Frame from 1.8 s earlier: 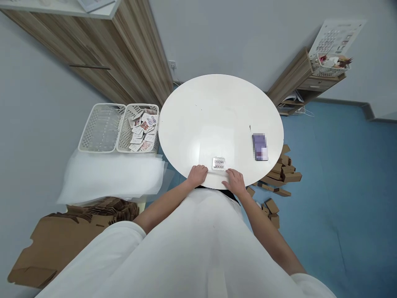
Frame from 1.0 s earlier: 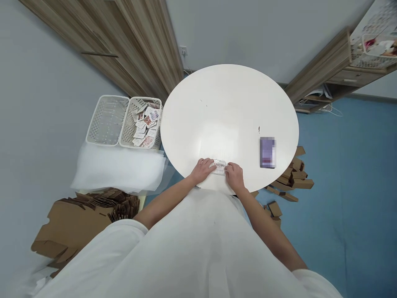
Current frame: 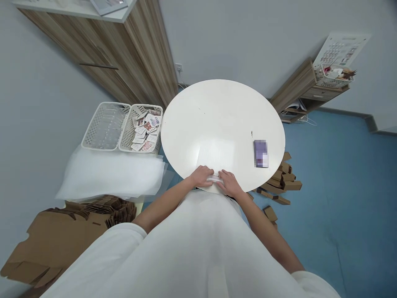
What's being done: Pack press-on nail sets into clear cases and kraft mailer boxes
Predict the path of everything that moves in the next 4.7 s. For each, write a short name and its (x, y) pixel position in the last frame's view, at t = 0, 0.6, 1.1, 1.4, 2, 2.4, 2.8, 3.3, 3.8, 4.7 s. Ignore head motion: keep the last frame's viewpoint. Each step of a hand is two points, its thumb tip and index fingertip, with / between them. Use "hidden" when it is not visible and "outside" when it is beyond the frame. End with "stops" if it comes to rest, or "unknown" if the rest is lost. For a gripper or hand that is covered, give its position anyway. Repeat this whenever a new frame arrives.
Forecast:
white foam wrapping sheet: (216, 161) (217, 156) (216, 157) (217, 157) (217, 158) (214, 159) (212, 160) (215, 160) (211, 158) (208, 159)
left hand: (212, 183)/(213, 178) (212, 165)/(212, 164) (207, 162)/(207, 162) (206, 162)/(202, 161) (214, 176)/(221, 166) (213, 178)/(219, 169) (212, 180)/(218, 170) (214, 179)/(220, 169) (214, 184)/(219, 173) (198, 170)/(197, 171)
right hand: (218, 183)/(218, 179) (220, 166)/(219, 163) (220, 166)/(220, 163) (221, 166)/(221, 162) (227, 168)/(231, 165) (221, 173)/(226, 166) (221, 169)/(223, 167) (226, 170)/(227, 173) (220, 173)/(219, 167) (210, 177)/(211, 165)

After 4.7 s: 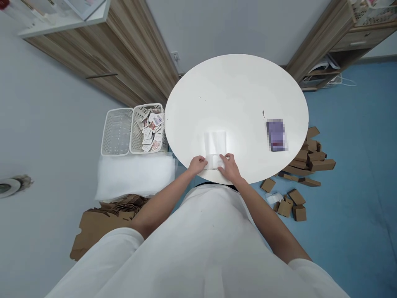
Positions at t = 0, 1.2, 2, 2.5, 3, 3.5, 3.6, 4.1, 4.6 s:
white foam wrapping sheet: (215, 150) (218, 149) (220, 151) (220, 150) (206, 150) (175, 134) stops
left hand: (207, 162)/(205, 164) (219, 168)/(220, 154) (216, 154)/(215, 152) (212, 154)/(208, 148) (204, 159)/(197, 151) (178, 149)/(173, 139) (179, 149)/(172, 139) (180, 153)/(172, 143) (186, 169)/(185, 162)
right hand: (220, 168)/(220, 155) (221, 173)/(218, 157) (225, 151)/(226, 149) (227, 157)/(232, 147) (211, 162)/(213, 149) (181, 147)/(182, 136) (181, 146)/(181, 135) (182, 148)/(185, 136) (196, 162)/(195, 156)

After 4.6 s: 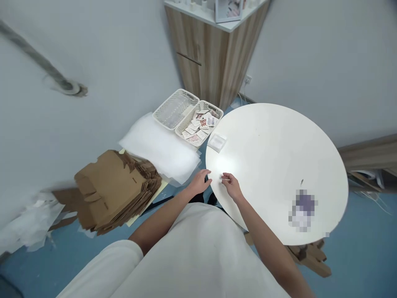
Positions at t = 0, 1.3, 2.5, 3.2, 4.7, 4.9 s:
kraft cardboard mailer box: (109, 186) (114, 187) (103, 191) (97, 189) (186, 170) (227, 181)
left hand: (211, 179)/(213, 172) (112, 207)/(107, 200) (115, 210)/(121, 210) (105, 221)/(112, 216) (151, 182)/(146, 169) (194, 178)/(189, 164)
right hand: (223, 180)/(223, 174) (142, 182)/(140, 172) (113, 196)/(121, 185) (104, 188)/(111, 179) (218, 191)/(217, 181) (262, 203)/(259, 195)

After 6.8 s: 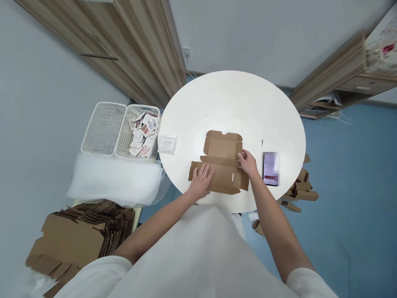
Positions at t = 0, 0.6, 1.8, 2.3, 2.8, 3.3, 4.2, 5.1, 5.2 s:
kraft cardboard mailer box: (220, 162) (219, 164) (212, 175) (211, 174) (210, 176) (208, 176) (207, 176) (214, 176) (217, 175)
left hand: (209, 192)/(215, 170) (206, 183)/(215, 163) (191, 183)/(188, 176) (197, 188)/(193, 178) (192, 181)/(192, 178) (193, 188)/(192, 173) (197, 200)/(196, 171) (201, 193)/(198, 180) (203, 192)/(201, 180)
right hand: (240, 154)/(241, 150) (235, 163)/(236, 156) (216, 196)/(219, 178) (212, 198)/(216, 176) (211, 204)/(214, 179) (213, 202)/(214, 179) (220, 192)/(223, 185) (225, 196)/(231, 188) (226, 196)/(231, 188)

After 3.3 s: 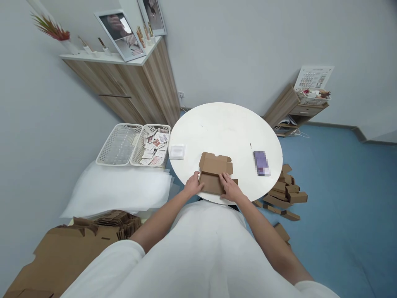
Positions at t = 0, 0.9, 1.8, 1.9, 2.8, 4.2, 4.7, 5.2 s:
white foam wrapping sheet: (177, 152) (177, 152) (177, 152) (177, 152) (177, 152) (187, 158) (226, 159) (229, 165)
kraft cardboard mailer box: (215, 174) (214, 173) (220, 172) (222, 171) (231, 155) stops
left hand: (203, 185)/(200, 173) (208, 194)/(204, 171) (211, 187)/(207, 179) (213, 186)/(209, 178) (223, 172)/(217, 166) (182, 162)/(181, 160) (219, 164)/(220, 160) (226, 173)/(227, 167)
right hand: (222, 198)/(220, 175) (227, 184)/(228, 181) (232, 186)/(235, 183) (233, 185)/(235, 182) (238, 175)/(242, 169) (192, 161)/(193, 160) (231, 165)/(231, 163) (233, 173)/(231, 168)

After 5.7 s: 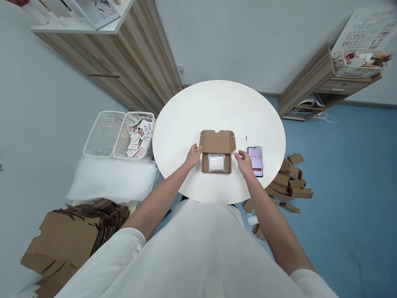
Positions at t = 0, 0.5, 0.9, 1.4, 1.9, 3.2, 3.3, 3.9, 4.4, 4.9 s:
kraft cardboard mailer box: (217, 153) (217, 151) (216, 156) (216, 164) (216, 169) (214, 170) (214, 170) (214, 171) (215, 170) (213, 175)
left hand: (201, 148)/(200, 145) (195, 140)/(205, 145) (192, 146)/(203, 150) (191, 151)/(202, 152) (205, 170)/(205, 165) (202, 171)/(203, 167) (202, 169)/(202, 166) (202, 172)/(201, 162) (199, 168)/(196, 162) (197, 178)/(198, 172)
right hand: (236, 154)/(237, 152) (242, 142)/(229, 145) (242, 149)/(230, 149) (243, 155)/(231, 154) (231, 173)/(228, 168) (231, 173)/(230, 164) (232, 170)/(230, 163) (232, 168)/(227, 166) (230, 173)/(231, 165) (225, 185)/(227, 175)

